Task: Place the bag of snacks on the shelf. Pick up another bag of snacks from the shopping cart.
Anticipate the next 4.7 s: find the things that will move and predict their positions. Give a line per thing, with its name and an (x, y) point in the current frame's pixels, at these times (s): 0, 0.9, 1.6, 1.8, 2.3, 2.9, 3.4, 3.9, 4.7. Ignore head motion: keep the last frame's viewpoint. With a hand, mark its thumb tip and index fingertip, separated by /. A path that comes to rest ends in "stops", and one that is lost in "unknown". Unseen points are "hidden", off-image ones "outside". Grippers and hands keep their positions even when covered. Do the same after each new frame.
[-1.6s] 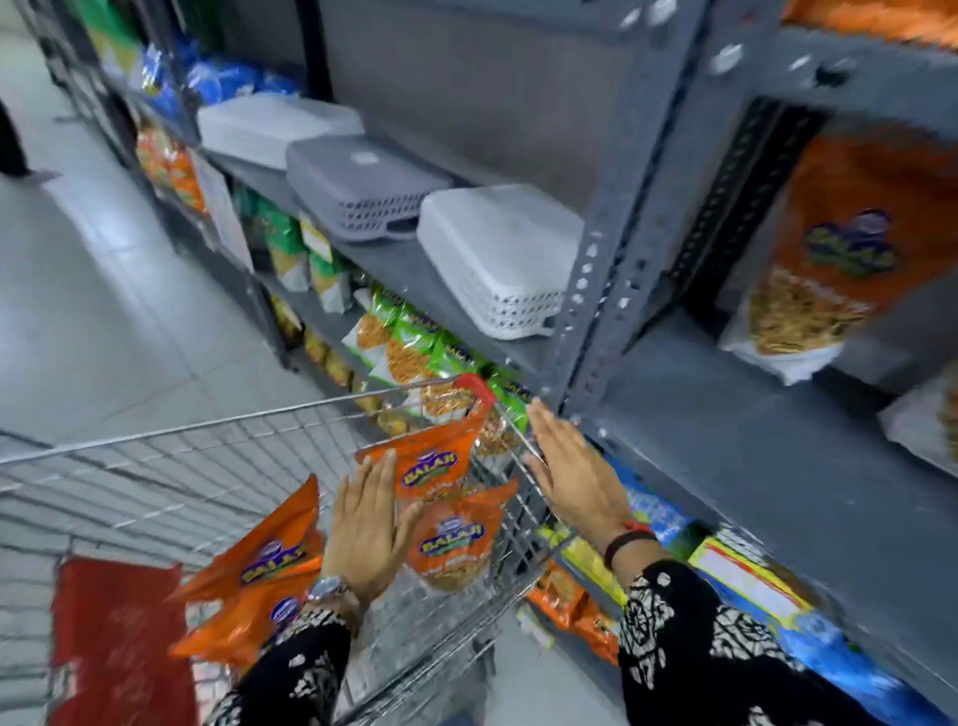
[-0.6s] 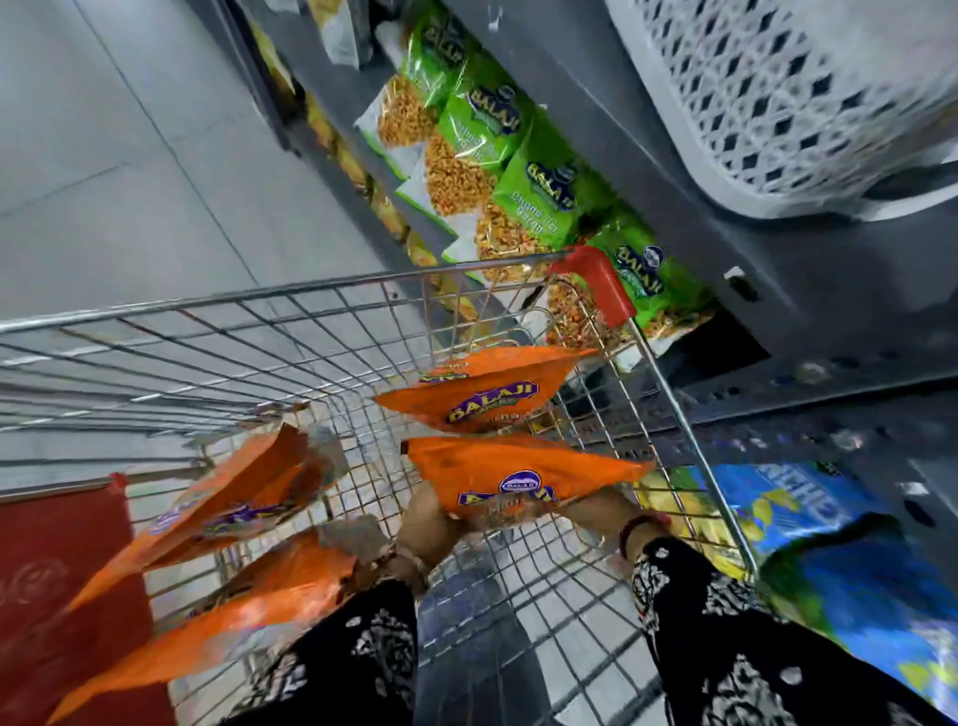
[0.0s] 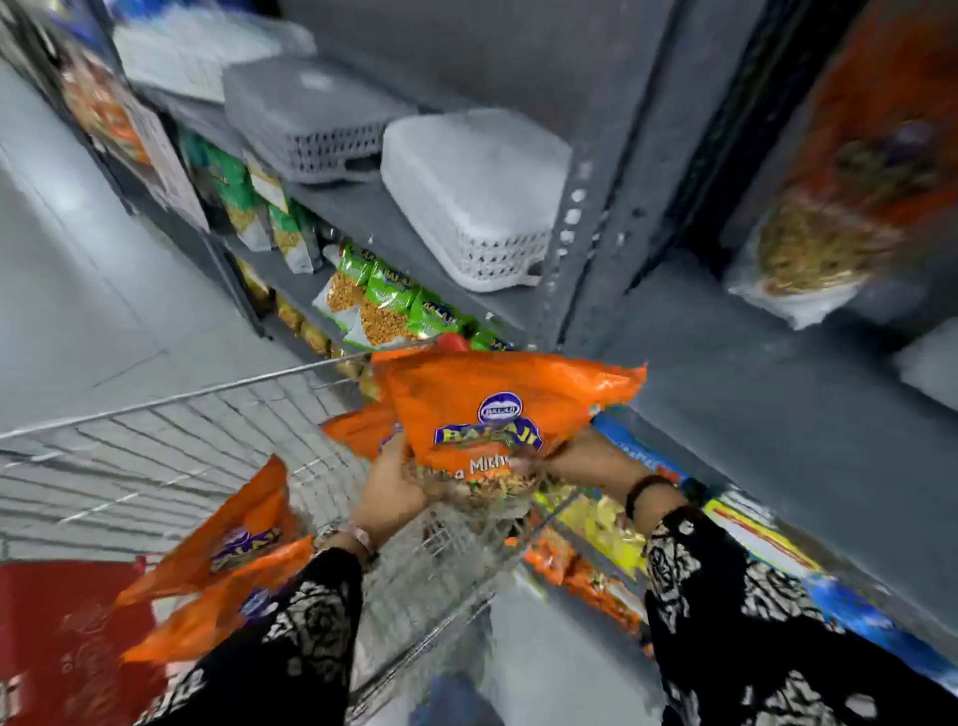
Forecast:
orange Balaji snack bag: (491, 419) (880, 267) (894, 244) stops
orange Balaji snack bag: (359, 430) (359, 430) (359, 430) (359, 430) (359, 430) (399, 417) (532, 376) outside outside
left hand: (465, 496)/(444, 435) (812, 299)/(803, 249) (728, 374)/(720, 322) (573, 440)/(563, 411) (402, 491)/(358, 463) (395, 457)/(385, 436) (512, 451)/(481, 408) outside (931, 441)/(919, 383)
right hand: (506, 467)/(507, 421) (829, 350)/(897, 299) (798, 389)/(843, 361) (653, 424)/(664, 416) (442, 462)/(451, 413) (431, 452)/(431, 427) (550, 458)/(564, 414) outside outside

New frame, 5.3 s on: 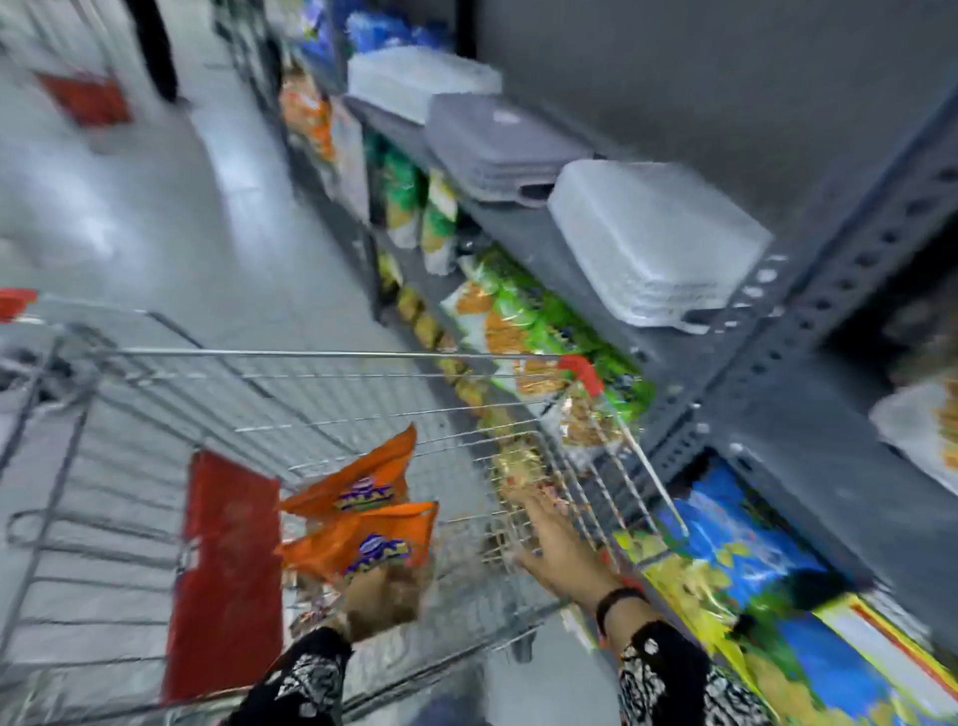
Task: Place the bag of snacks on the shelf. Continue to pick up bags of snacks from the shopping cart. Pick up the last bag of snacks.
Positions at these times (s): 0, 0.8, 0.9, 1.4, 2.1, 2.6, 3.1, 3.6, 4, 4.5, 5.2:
orange Balaji snack bag: (367, 546) (383, 538) (403, 527) (782, 441) outside outside stops
orange Balaji snack bag: (359, 484) (359, 484) (359, 484) (359, 484) (359, 484) (359, 484) (359, 484) (354, 486) (396, 452) (851, 487) hidden
left hand: (445, 621)/(423, 568) (389, 583)/(369, 555) (404, 576)/(384, 554) (742, 501)/(701, 412) outside (890, 562)/(892, 500) (416, 545)/(394, 521) (365, 527)/(353, 508) (392, 489)/(382, 472) (745, 520)/(743, 468) outside
right hand: (502, 551)/(506, 492) (414, 566)/(411, 547) (423, 560)/(421, 538) (788, 517)/(802, 497) outside outside (496, 497)/(493, 474) (395, 509)/(398, 466) (425, 482)/(430, 457) (802, 576)/(834, 545) outside

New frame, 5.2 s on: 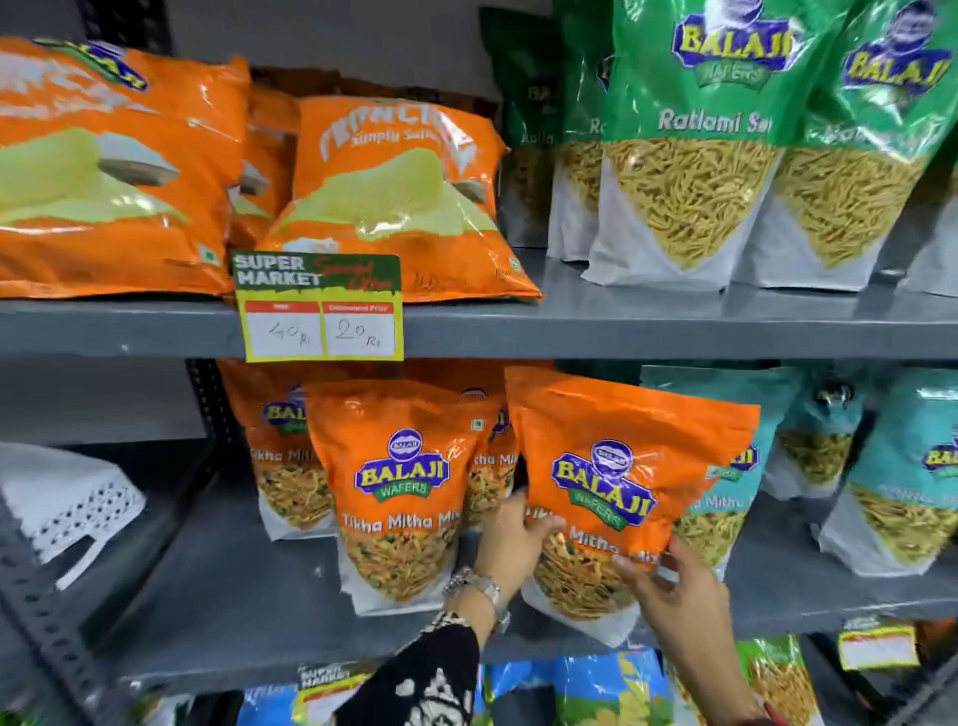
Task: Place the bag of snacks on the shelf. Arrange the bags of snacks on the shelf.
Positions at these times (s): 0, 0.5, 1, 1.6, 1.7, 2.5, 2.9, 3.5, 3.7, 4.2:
orange Balaji snack bag: (284, 446) (284, 446) (284, 446) (294, 422) (286, 420) (319, 420) stops
orange Balaji snack bag: (401, 491) (401, 491) (401, 491) (401, 491) (401, 491) (401, 491) (406, 476) (226, 484) (216, 483) (210, 480)
left hand: (562, 507)/(553, 490) (552, 516)/(539, 474) (270, 530)/(268, 505) (283, 492)/(268, 462) (278, 493)/(260, 463) (286, 515)/(263, 488) (386, 563)/(358, 507) (224, 581)/(188, 518) (219, 582)/(180, 518) (377, 519)/(342, 472)
right hand: (608, 557)/(623, 536) (588, 549)/(655, 528) (281, 578)/(284, 556) (317, 471)/(365, 466) (315, 479)/(353, 468) (306, 593)/(307, 580) (383, 587)/(436, 517) (264, 588)/(291, 526) (246, 590)/(288, 525) (462, 486)/(502, 477)

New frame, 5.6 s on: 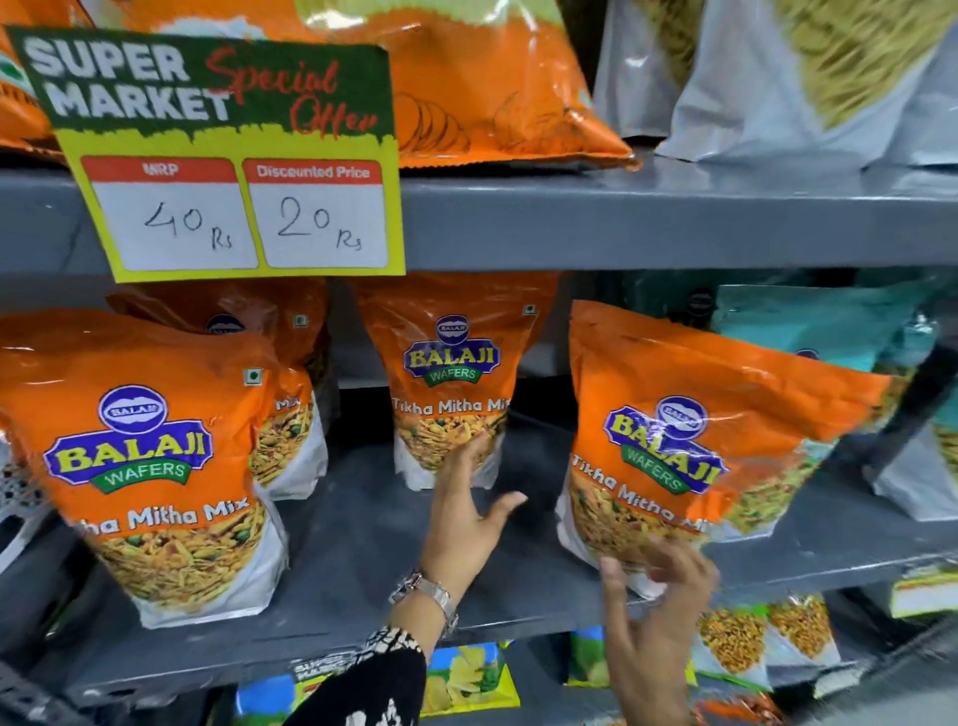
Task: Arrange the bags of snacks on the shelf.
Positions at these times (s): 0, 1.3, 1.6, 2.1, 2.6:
orange Balaji snack bag: (452, 374) (452, 374) (452, 300) (472, 298) (432, 288)
orange Balaji snack bag: (671, 446) (481, 444) (479, 449) (468, 441) (470, 428)
left hand: (533, 494)/(493, 430) (452, 415)/(354, 348) (565, 325)/(520, 282) (557, 318)/(526, 301) (388, 310)/(377, 306)
right hand: (625, 555)/(656, 519) (488, 550)/(522, 473) (482, 553)/(511, 484) (484, 544)/(515, 480) (489, 541)/(516, 476)

